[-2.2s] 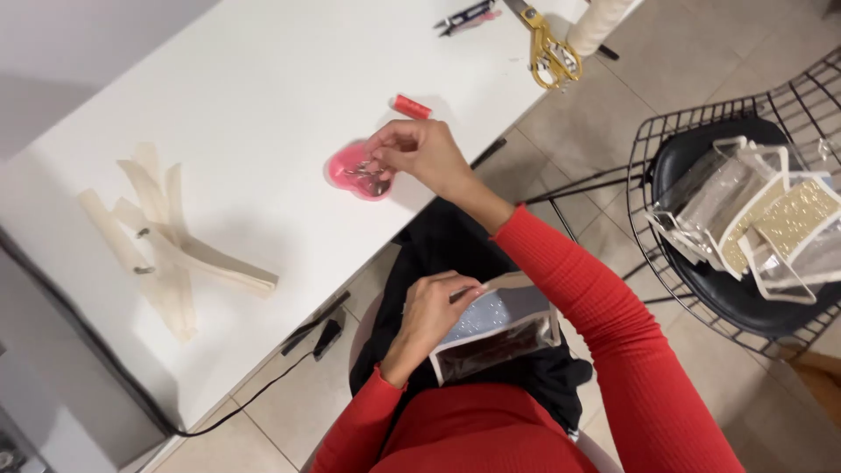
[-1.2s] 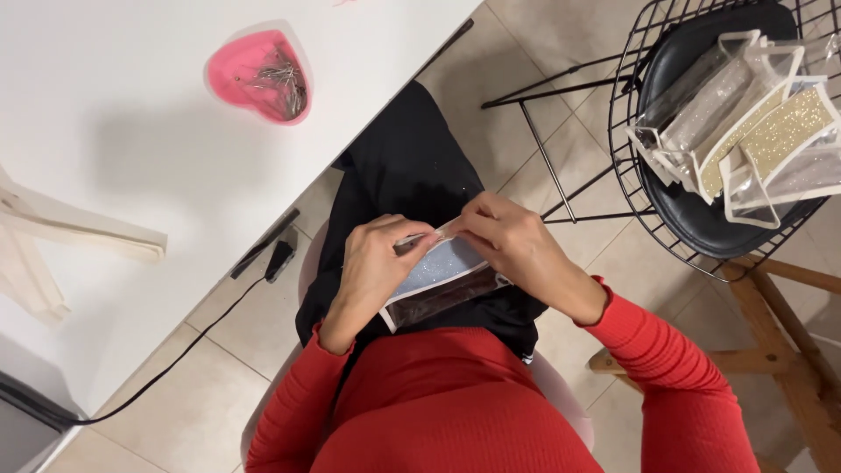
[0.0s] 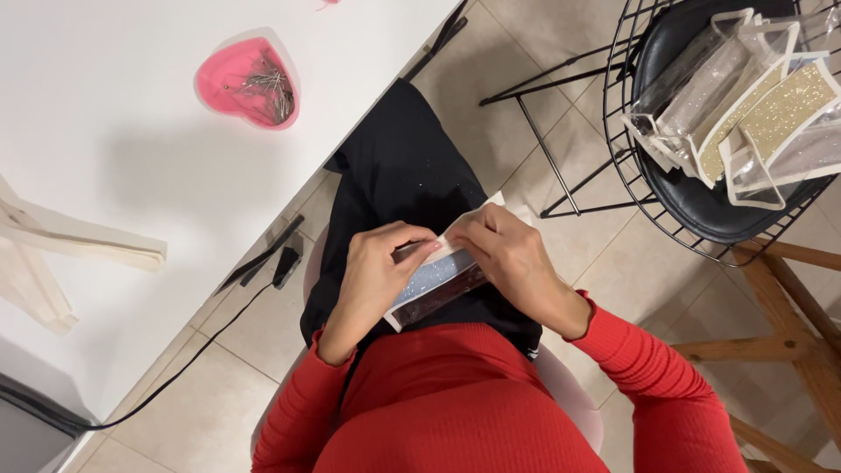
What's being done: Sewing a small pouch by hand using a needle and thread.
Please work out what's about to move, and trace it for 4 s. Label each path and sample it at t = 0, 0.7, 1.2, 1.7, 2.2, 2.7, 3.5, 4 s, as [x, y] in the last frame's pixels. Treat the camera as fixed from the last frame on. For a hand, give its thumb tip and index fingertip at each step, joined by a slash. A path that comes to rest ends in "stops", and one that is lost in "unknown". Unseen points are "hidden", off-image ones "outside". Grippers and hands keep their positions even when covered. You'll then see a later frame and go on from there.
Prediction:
blue glitter and clear vinyl pouch: [436, 276] [433, 280] [435, 286] [436, 285] [448, 265] [447, 263] [450, 268] [443, 276]
left hand: [434, 245]/[437, 241] [431, 251]/[447, 248] [433, 251]/[446, 248] [435, 253]/[449, 249] [414, 251]/[434, 253] [444, 260]/[452, 249] [459, 254]/[462, 255] [465, 261]/[471, 258]
right hand: [459, 233]/[456, 236] [460, 239]/[457, 244] [462, 238]/[460, 241] [456, 241]/[450, 242] [491, 234]/[499, 224] [476, 258]/[484, 256] [484, 264]/[490, 259] [482, 270]/[487, 262]

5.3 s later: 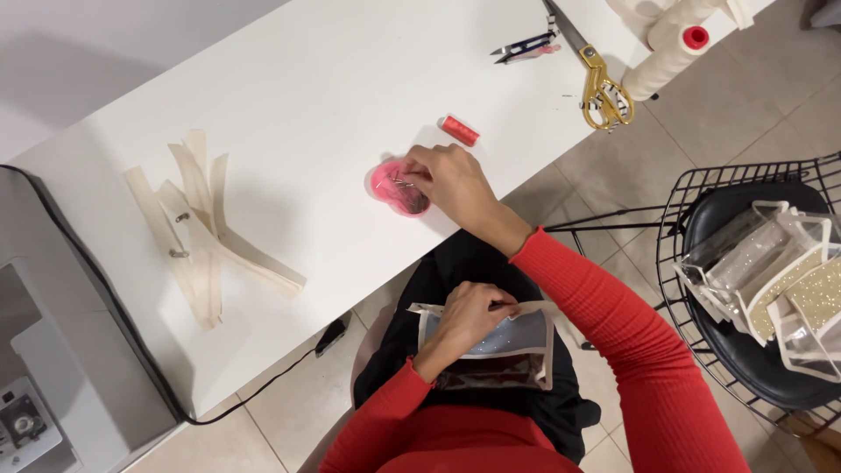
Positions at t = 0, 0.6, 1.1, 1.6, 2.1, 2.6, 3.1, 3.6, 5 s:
right hand: [409, 181]/[408, 173] [416, 180]/[407, 160] [435, 182]/[430, 164] [536, 298]/[523, 301] [536, 296]/[534, 305] [539, 302]/[535, 307] [539, 299]/[533, 305] [533, 299]/[534, 303] [553, 333]/[555, 331]

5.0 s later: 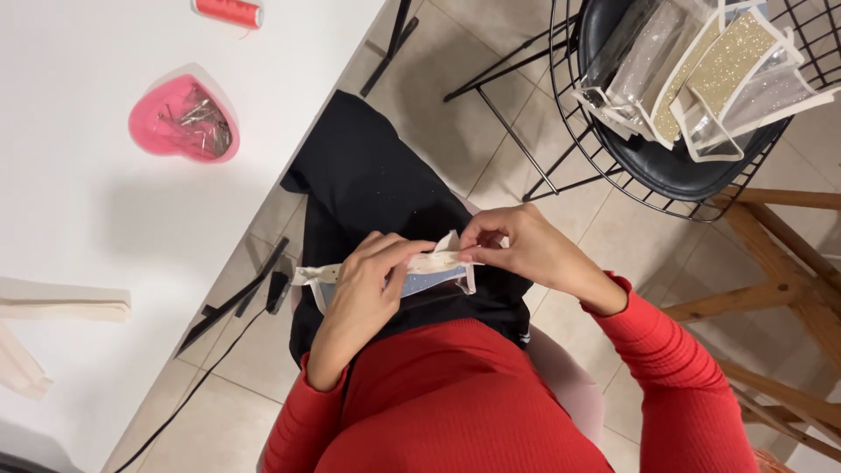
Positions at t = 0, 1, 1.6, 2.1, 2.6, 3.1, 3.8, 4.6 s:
left hand: [405, 256]/[434, 249] [442, 251]/[444, 249] [439, 249]/[438, 244] [446, 214]/[445, 211] [435, 200]/[422, 225] [443, 211]/[443, 207] [437, 226]/[437, 226] [442, 227]/[442, 225]
right hand: [466, 254]/[468, 251] [463, 247]/[464, 238] [454, 248]/[451, 222] [292, 134]/[281, 128] [233, 145]/[239, 136] [231, 139]/[221, 133] [467, 221]/[450, 223] [460, 220]/[460, 218]

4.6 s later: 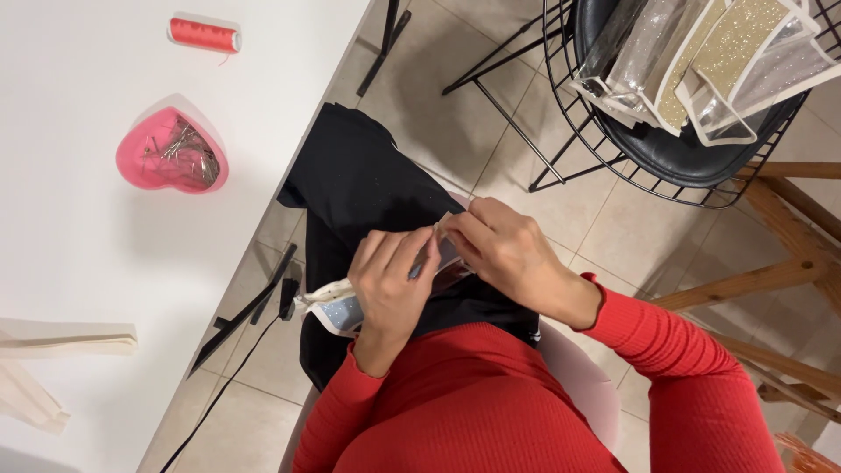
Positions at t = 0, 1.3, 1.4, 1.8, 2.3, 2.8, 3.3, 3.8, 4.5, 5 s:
blue glitter and clear vinyl pouch: [394, 282] [402, 280] [402, 279] [403, 281] [403, 282] [416, 284] [412, 295] [409, 270] [401, 246] [405, 250]
left hand: [433, 232]/[433, 231] [430, 236]/[439, 234] [430, 238]/[438, 233] [431, 241]/[442, 239] [432, 243]/[445, 239] [435, 251]/[446, 230] [361, 320]/[365, 292] [337, 278]/[339, 260] [365, 301]/[351, 309] [383, 335]/[348, 298]
right hand: [450, 225]/[450, 223] [444, 247]/[448, 222] [442, 253]/[448, 223] [438, 248]/[444, 222] [443, 251]/[447, 237] [461, 251]/[454, 254] [482, 262]/[483, 262] [474, 215]/[480, 206] [457, 275]/[474, 257] [473, 268]/[483, 266]

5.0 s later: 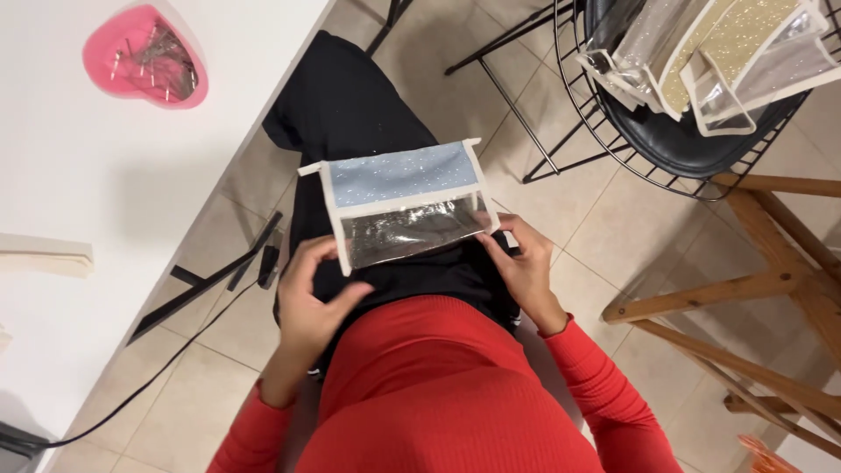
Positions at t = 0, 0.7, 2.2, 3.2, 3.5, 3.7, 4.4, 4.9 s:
blue glitter and clear vinyl pouch: [406, 205] [416, 242] [422, 261] stops
red thread spool: outside outside [271, 65] [354, 119] [354, 130] [346, 102] [265, 70] outside
left hand: [376, 283]/[346, 242] [374, 308]/[357, 303] [277, 92]/[264, 63] [318, 109]/[329, 102] [152, 192]/[161, 208] [145, 361]/[112, 374] [240, 397]/[238, 400] [234, 363]/[230, 368]
right hand: [471, 231]/[481, 229] [483, 270]/[489, 265] [268, 92]/[257, 49] [370, 106]/[339, 99] [362, 120]/[344, 110] [353, 99]/[339, 87] [286, 62]/[275, 46] outside

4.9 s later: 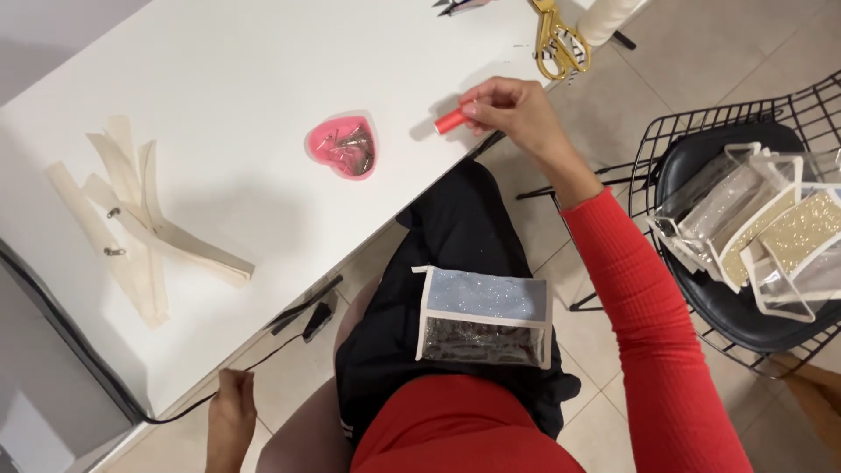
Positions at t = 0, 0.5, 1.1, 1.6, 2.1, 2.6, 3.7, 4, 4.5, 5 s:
red thread spool: [455, 118] [434, 114] [425, 163] stops
pink heart-shaped pin dish: [342, 146] [342, 146] [339, 147] [320, 113] [328, 106] [301, 117] stops
black thread snips: [457, 4] [457, 4] [457, 4] [457, 4] [457, 4] [457, 4] [457, 4] [451, 47] [455, 42] outside
sewing needle: hidden hidden hidden hidden hidden [362, 130] [456, 137] stops
left hand: [250, 381]/[245, 384] [279, 394]/[292, 385] [370, 179]/[358, 124] [361, 170]/[353, 118] [354, 149]/[356, 113] [364, 148]/[351, 129] [415, 188]/[392, 161] [349, 273]/[322, 245] [332, 300]/[300, 276] [395, 330]/[393, 313]
right hand: [466, 109]/[461, 103] [444, 121]/[443, 105] outside outside outside [373, 135]/[367, 134] [475, 66]/[465, 65] [470, 45]/[452, 34] [479, 37]/[468, 26] [522, 12]/outside

